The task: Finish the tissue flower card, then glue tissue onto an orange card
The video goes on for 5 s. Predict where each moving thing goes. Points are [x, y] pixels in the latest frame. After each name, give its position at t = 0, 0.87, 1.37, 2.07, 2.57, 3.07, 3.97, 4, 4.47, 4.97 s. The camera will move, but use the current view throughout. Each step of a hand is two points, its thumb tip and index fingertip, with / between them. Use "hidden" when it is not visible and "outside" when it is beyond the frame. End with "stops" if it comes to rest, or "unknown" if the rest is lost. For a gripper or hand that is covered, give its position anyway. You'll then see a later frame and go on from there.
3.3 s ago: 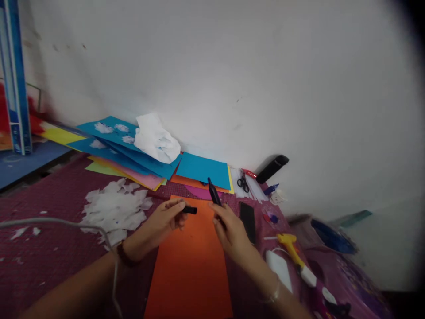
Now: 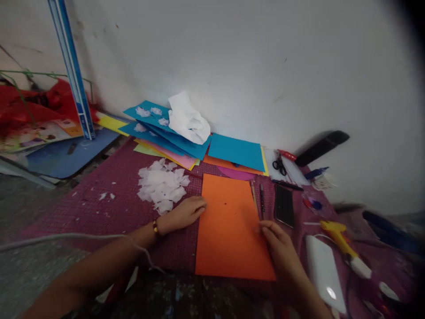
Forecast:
yellow hot glue gun: [336, 233] [336, 233] [336, 233] [336, 233] [336, 233] [333, 230] [328, 226] [329, 225] [340, 226] [399, 243]
left hand: [204, 208]/[206, 214] [193, 175]/[195, 179] unknown
right hand: [261, 227]/[257, 226] [251, 221]/[246, 220] [248, 221]/[242, 219] [250, 235]/[243, 231] [262, 239]/[255, 233] unknown

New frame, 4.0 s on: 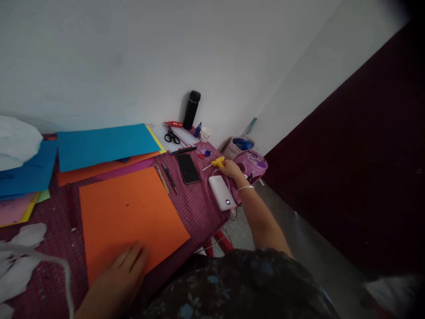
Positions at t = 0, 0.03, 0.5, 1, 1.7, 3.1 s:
orange card sheet: [129, 223] [129, 223] [129, 223] [129, 223] hidden [122, 233]
yellow hot glue gun: [219, 163] [219, 163] [223, 159] [241, 152] [250, 178] [143, 218]
right hand: [219, 166]/[222, 164] [218, 167]/[221, 165] [220, 162]/[222, 161] [242, 151]/[235, 153] [256, 189]/[241, 187] [140, 242]/[137, 249]

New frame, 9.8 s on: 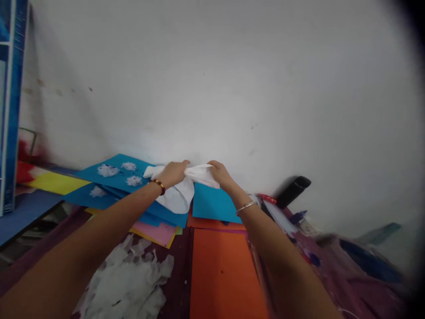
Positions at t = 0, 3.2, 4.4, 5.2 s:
yellow hot glue gun: hidden outside [250, 304] [259, 296]
small torn white tissue piece: hidden [204, 255] [246, 284] [229, 265]
left hand: [186, 171]/[189, 163] [198, 272]/[194, 256] [239, 297]/[232, 287] [229, 260]/[215, 268]
right hand: [210, 169]/[205, 169] outside outside/[246, 315] outside

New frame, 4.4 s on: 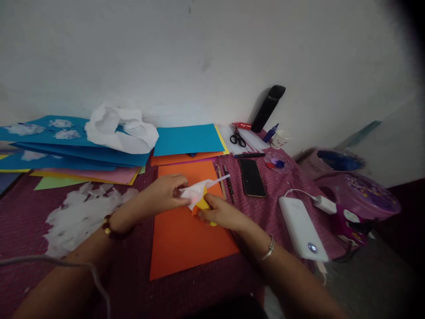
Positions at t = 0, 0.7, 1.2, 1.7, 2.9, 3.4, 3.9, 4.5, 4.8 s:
yellow hot glue gun: [204, 203] [203, 194] [227, 181] [229, 189] [217, 197] [211, 209] [211, 206] [219, 193] [223, 191]
small torn white tissue piece: [197, 191] [175, 180] [175, 177] hidden [205, 211] [188, 216] [187, 211] [173, 204] [183, 203]
left hand: [189, 200]/[183, 195] [174, 176]/[159, 185] [173, 168]/[170, 170] unknown
right hand: [198, 215]/[200, 210] [206, 213]/[211, 208] [223, 196]/[224, 187] [226, 202]/[226, 186] [215, 214]/[212, 201] [213, 220]/[206, 210] [212, 219]/[206, 206] [214, 213]/[213, 203] [217, 211]/[224, 209]

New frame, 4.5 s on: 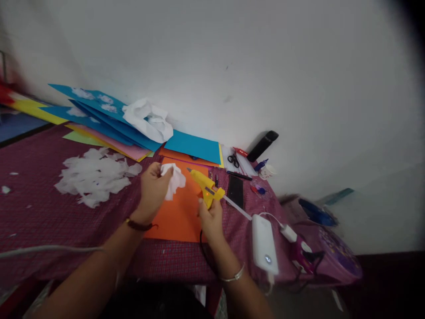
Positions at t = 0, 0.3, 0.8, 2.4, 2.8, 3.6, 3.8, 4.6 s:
yellow hot glue gun: [208, 186] [212, 183] [216, 187] [200, 187] [196, 190] [181, 196] [180, 197] [184, 195]
small torn white tissue piece: [173, 179] [181, 180] [185, 186] [182, 186] [180, 188] [180, 188] [178, 190] [183, 185]
left hand: [177, 168]/[168, 174] [183, 176]/[179, 174] [182, 181]/[176, 177] [186, 177]/[185, 175] [170, 167]/[188, 175] [188, 175]/[188, 182] [188, 177]/[191, 185] [178, 177]/[174, 180]
right hand: [199, 199]/[201, 193] [203, 195]/[208, 198] [203, 194]/[204, 190] [195, 194]/[195, 190] [195, 195]/[193, 192] [185, 198]/[185, 191] [183, 199]/[183, 191] [186, 202]/[185, 196]

